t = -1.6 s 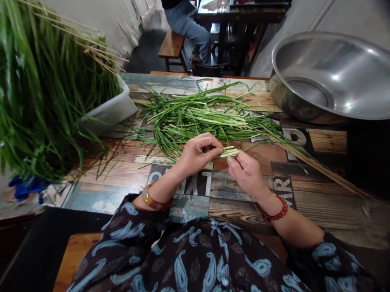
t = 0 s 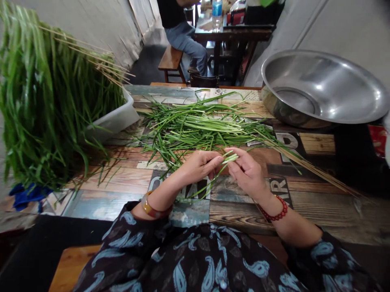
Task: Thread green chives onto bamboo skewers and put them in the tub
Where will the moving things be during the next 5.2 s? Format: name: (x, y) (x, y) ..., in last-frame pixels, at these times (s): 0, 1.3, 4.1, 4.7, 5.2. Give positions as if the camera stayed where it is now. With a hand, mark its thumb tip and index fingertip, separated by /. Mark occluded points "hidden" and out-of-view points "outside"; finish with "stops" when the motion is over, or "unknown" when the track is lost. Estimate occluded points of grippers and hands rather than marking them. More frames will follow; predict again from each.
single green chive stalk: hidden (216, 138) (219, 150) (221, 159) hidden
left hand: (228, 158)/(218, 173) (219, 139)/(220, 138) (221, 151)/(222, 154) (226, 158)/(226, 162) (225, 158)/(224, 163)

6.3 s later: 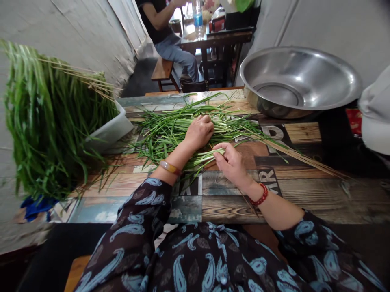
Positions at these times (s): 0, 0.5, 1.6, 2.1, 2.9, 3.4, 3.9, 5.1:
single green chive stalk: (214, 130) (203, 143) (204, 147) (205, 147) (210, 151) hidden hidden hidden
single green chive stalk: hidden hidden hidden hidden hidden hidden (212, 128) (207, 146)
left hand: (212, 131)/(213, 133) (205, 145)/(210, 143) (207, 147)/(207, 150) (207, 148)/(206, 151) (209, 151)/(211, 153) (214, 157)/(212, 164) (209, 130)/(213, 130) (209, 147)/(210, 149)
right hand: (214, 153)/(214, 151) (214, 154)/(213, 150) (213, 157)/(211, 151) (213, 157)/(211, 152) (212, 155)/(214, 141) (213, 156)/(214, 153) (213, 155)/(213, 151) (214, 153)/(211, 149)

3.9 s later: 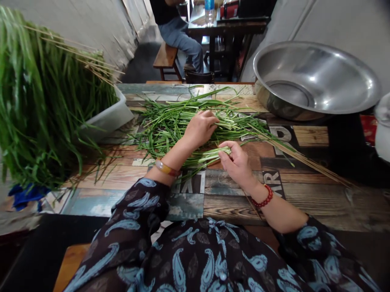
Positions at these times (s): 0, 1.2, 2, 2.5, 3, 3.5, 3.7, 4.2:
bunch of chives on a bamboo skewer: (208, 157) (213, 156) (214, 156) (216, 151) (206, 145) (208, 145) (208, 147) (211, 151)
single green chive stalk: (218, 124) (213, 142) (213, 144) (216, 147) hidden hidden hidden hidden
left hand: (215, 126)/(218, 126) (215, 144)/(215, 146) (213, 145)/(216, 147) (217, 151)/(219, 149) (207, 147)/(200, 154) (213, 145)/(211, 155) (213, 143)/(211, 156) (219, 148)/(213, 162)
right hand: (219, 152)/(219, 149) (221, 151)/(217, 146) (221, 151)/(220, 140) unknown

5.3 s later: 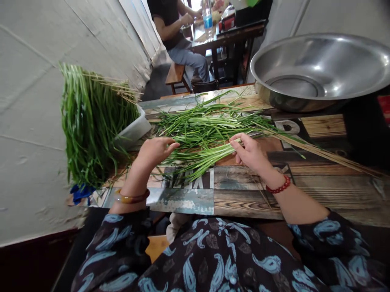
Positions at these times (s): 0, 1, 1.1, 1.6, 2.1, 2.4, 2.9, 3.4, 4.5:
bunch of chives on a bamboo skewer: (212, 155) (214, 154) (215, 155) (215, 155) (215, 156) (219, 157) (219, 160) stops
single green chive stalk: hidden (214, 137) (215, 141) (210, 137) (217, 138) (225, 142) stops
left hand: (181, 142)/(179, 145) (213, 137)/(213, 134) (214, 143)/(213, 138) (213, 137)/(214, 134) (216, 137)/(219, 136) (224, 142)/(228, 144) (223, 142)/(228, 145) (223, 142)/(226, 145) (224, 144)/(225, 147)
right hand: (231, 141)/(230, 143) (227, 142)/(227, 146) (227, 143)/(227, 146) (227, 143)/(229, 147) (228, 146)/(227, 149) (229, 145)/(228, 148) (231, 148)/(228, 147) stops

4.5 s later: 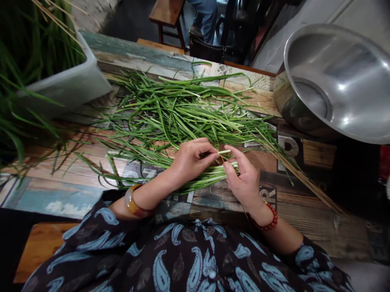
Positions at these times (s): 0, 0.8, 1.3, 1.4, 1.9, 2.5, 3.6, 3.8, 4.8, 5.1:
single green chive stalk: (217, 153) (213, 163) hidden hidden hidden hidden hidden hidden hidden hidden
single green chive stalk: hidden hidden hidden hidden hidden hidden hidden hidden (216, 154) (214, 146)
left hand: (218, 154)/(218, 159) (216, 153)/(217, 157) (217, 158)/(211, 160) (214, 152)/(210, 155) (216, 152)/(216, 156) (215, 153)/(216, 157) (219, 158)/(219, 160) (220, 158)/(222, 155) (214, 150)/(209, 153) (207, 147)/(212, 147)
right hand: (226, 164)/(224, 148) (226, 163)/(226, 162) (222, 169)/(222, 167) (223, 168)/(223, 165) (224, 166)/(221, 159) (224, 165)/(220, 158) (226, 164)/(227, 154) unknown

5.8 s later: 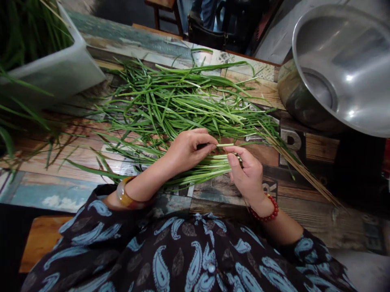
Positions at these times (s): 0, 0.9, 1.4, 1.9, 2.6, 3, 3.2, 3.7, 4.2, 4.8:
single green chive stalk: (218, 146) (218, 144) (218, 145) (218, 146) (220, 146) (222, 154) hidden hidden hidden hidden
left hand: (215, 145)/(218, 149) (216, 145)/(219, 148) (216, 146)/(219, 150) (216, 147)/(220, 150) (217, 146)/(218, 149) (218, 154)/(221, 155) (201, 128)/(206, 129) (215, 114)/(220, 113) (206, 122)/(201, 128) (206, 131)/(210, 132)

